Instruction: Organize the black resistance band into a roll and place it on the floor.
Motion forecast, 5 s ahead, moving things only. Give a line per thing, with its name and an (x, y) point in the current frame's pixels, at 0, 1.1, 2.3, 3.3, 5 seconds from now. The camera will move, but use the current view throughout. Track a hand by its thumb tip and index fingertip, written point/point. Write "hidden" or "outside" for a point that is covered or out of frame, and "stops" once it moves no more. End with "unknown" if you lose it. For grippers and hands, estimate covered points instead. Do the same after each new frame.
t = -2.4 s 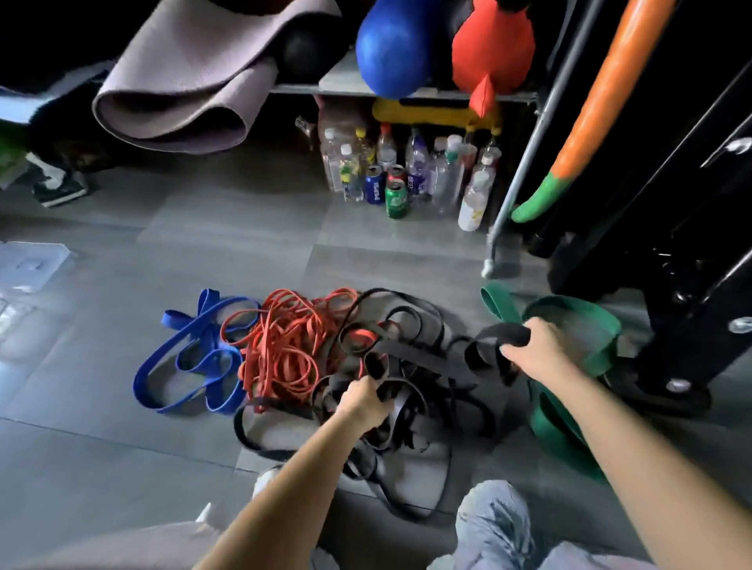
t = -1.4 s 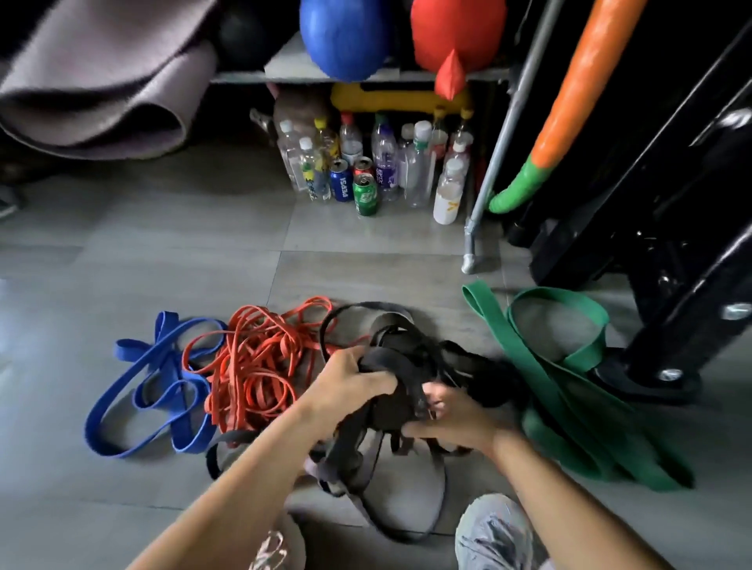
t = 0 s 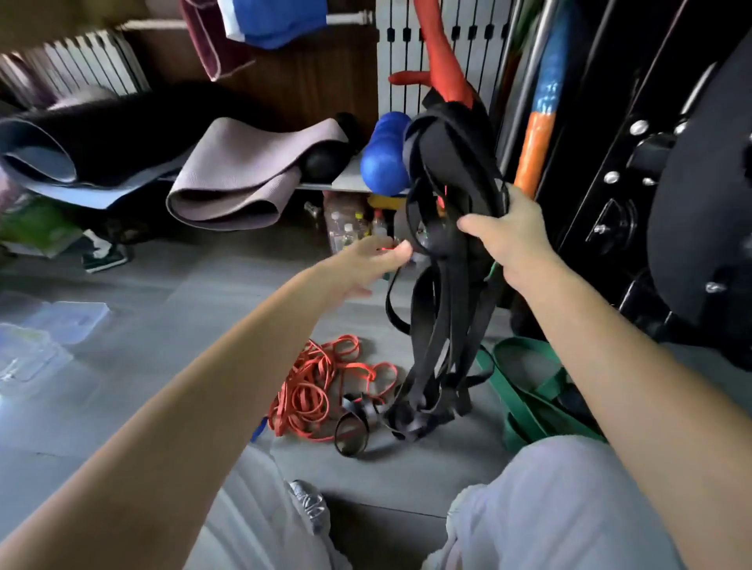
tangled bunch of black resistance bands: (447, 264) (465, 302) (426, 352) (460, 306) (501, 323)
left hand: (410, 243)/(406, 246) (448, 365)/(446, 372) (406, 424)/(410, 424) (513, 84)/(531, 95) (446, 250)/(451, 248)
right hand: (459, 221)/(470, 196) (473, 242)/(481, 231) (426, 436)/(435, 427) (455, 258)/(465, 252) (607, 202)/(600, 199)

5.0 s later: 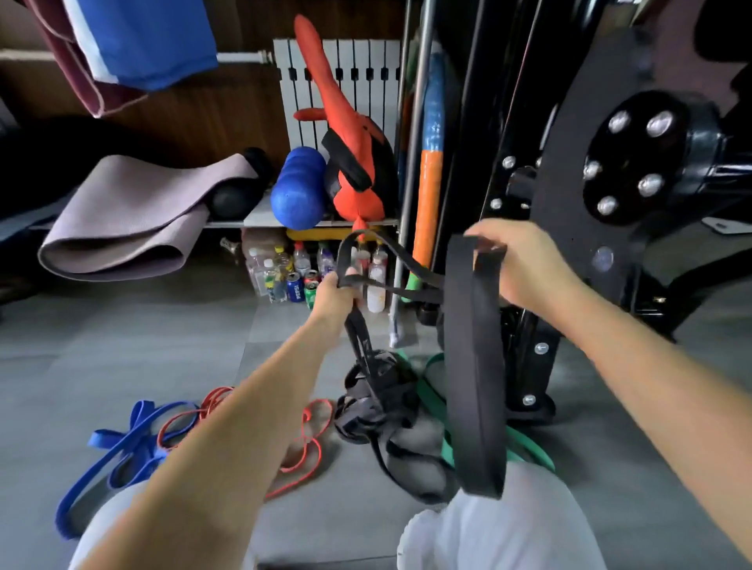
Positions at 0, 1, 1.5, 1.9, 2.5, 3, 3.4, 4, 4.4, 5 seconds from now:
tangled bunch of black resistance bands: (405, 358) (322, 413) (328, 437) (329, 430) (331, 415) (358, 405) (359, 411) (365, 411) (368, 403) (363, 415)
left hand: (352, 288)/(357, 286) (265, 382)/(270, 384) unknown
right hand: (473, 241)/(461, 243) (353, 435)/(359, 437) (328, 465)/(343, 426) unknown

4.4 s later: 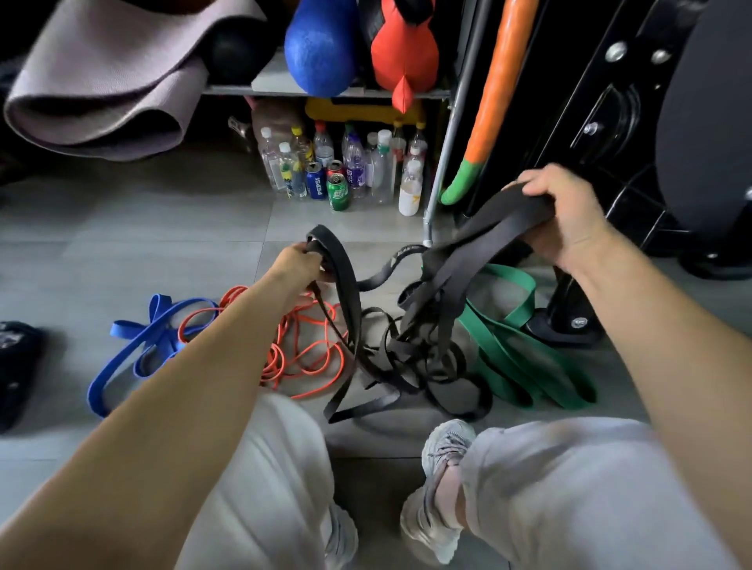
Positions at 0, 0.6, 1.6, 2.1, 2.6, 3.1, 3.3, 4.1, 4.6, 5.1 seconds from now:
black resistance band: hidden hidden hidden hidden hidden (368, 300) (368, 259) (416, 117) (384, 167) (338, 313)
tangled bunch of black resistance bands: (417, 317) (410, 330) (394, 327) (396, 347) (393, 382) (402, 372) (403, 354) (409, 362) stops
left hand: (311, 258)/(328, 255) (322, 268)/(344, 263) (247, 250)/(267, 244) (295, 295)/(301, 282) (362, 353)/(351, 350) (366, 276)/(366, 289) (365, 238)/(369, 253) outside (437, 267)/(421, 258) (316, 276)/(315, 276)
right hand: (521, 185)/(525, 191) (489, 223)/(494, 236) (481, 286)/(469, 265) (467, 352)/(461, 330) (417, 335)/(422, 327) (429, 330)/(429, 340) (424, 328)/(443, 349) (455, 194)/(458, 202) unknown

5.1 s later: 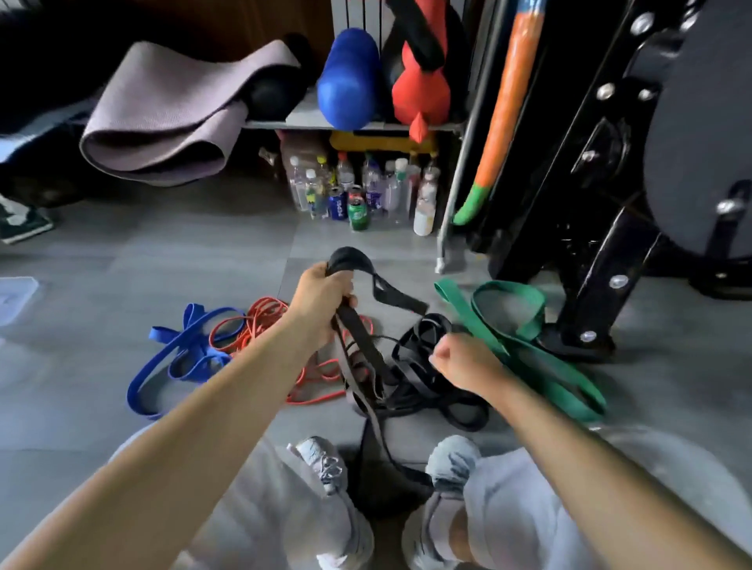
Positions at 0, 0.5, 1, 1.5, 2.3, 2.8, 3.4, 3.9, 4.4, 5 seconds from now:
black resistance band: (358, 317) (346, 316) (343, 370) (360, 361) (372, 465) (394, 437) stops
tangled bunch of black resistance bands: (423, 374) (423, 374) (419, 363) (465, 309) (550, 178) hidden hidden (458, 168) (427, 196) (401, 324)
left hand: (346, 277)/(345, 275) (345, 314)/(342, 310) (345, 333)/(344, 332) (358, 305)/(358, 309) (352, 438)/(354, 437) unknown
right hand: (435, 357)/(448, 368) (403, 447)/(405, 397) (418, 378)/(415, 367) (480, 286)/(474, 250) outside unknown

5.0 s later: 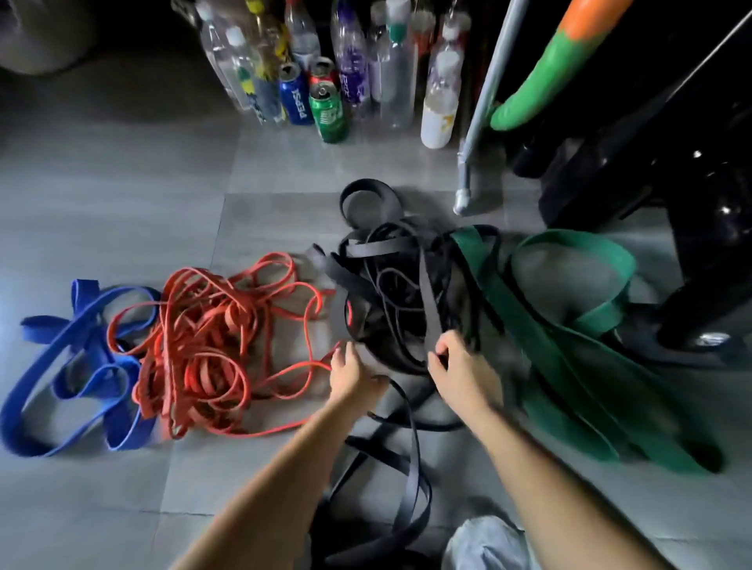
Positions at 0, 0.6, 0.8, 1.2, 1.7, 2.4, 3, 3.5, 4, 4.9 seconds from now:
black resistance band: (394, 470) (420, 454) (407, 490) hidden hidden hidden hidden hidden hidden hidden
left hand: (383, 379)/(352, 344) (411, 406)/(409, 400) (402, 394)/(404, 386) unknown
right hand: (436, 350)/(445, 349) (420, 300)/(427, 248) (393, 321)/(398, 321) unknown

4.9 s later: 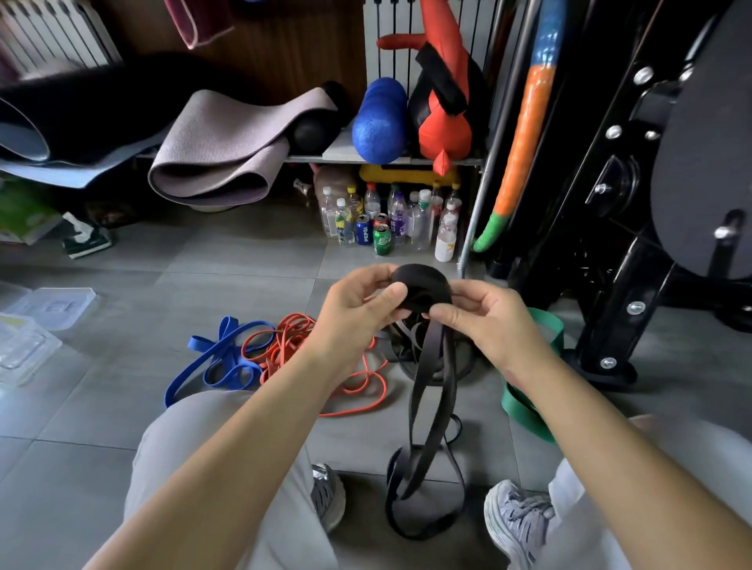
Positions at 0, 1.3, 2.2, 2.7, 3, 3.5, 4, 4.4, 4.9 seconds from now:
black resistance band: (425, 317) (423, 319) (424, 311) (433, 320) (422, 309) (426, 297) (421, 296) (431, 316) (429, 331)
left hand: (402, 290)/(410, 275) (412, 307)/(419, 287) (407, 300)/(413, 279) (413, 323)/(420, 279) (407, 308)/(413, 284) (411, 305)/(406, 273) (406, 295)/(409, 252) (422, 318)/(424, 273) (418, 335)/(424, 311)
right hand: (427, 314)/(430, 292) (426, 325)/(426, 303) (437, 325)/(441, 296) (434, 336)/(433, 309) (436, 328)/(434, 300) (435, 317)/(435, 292) (436, 320)/(441, 295) (439, 330)/(440, 299) (436, 342)/(431, 311)

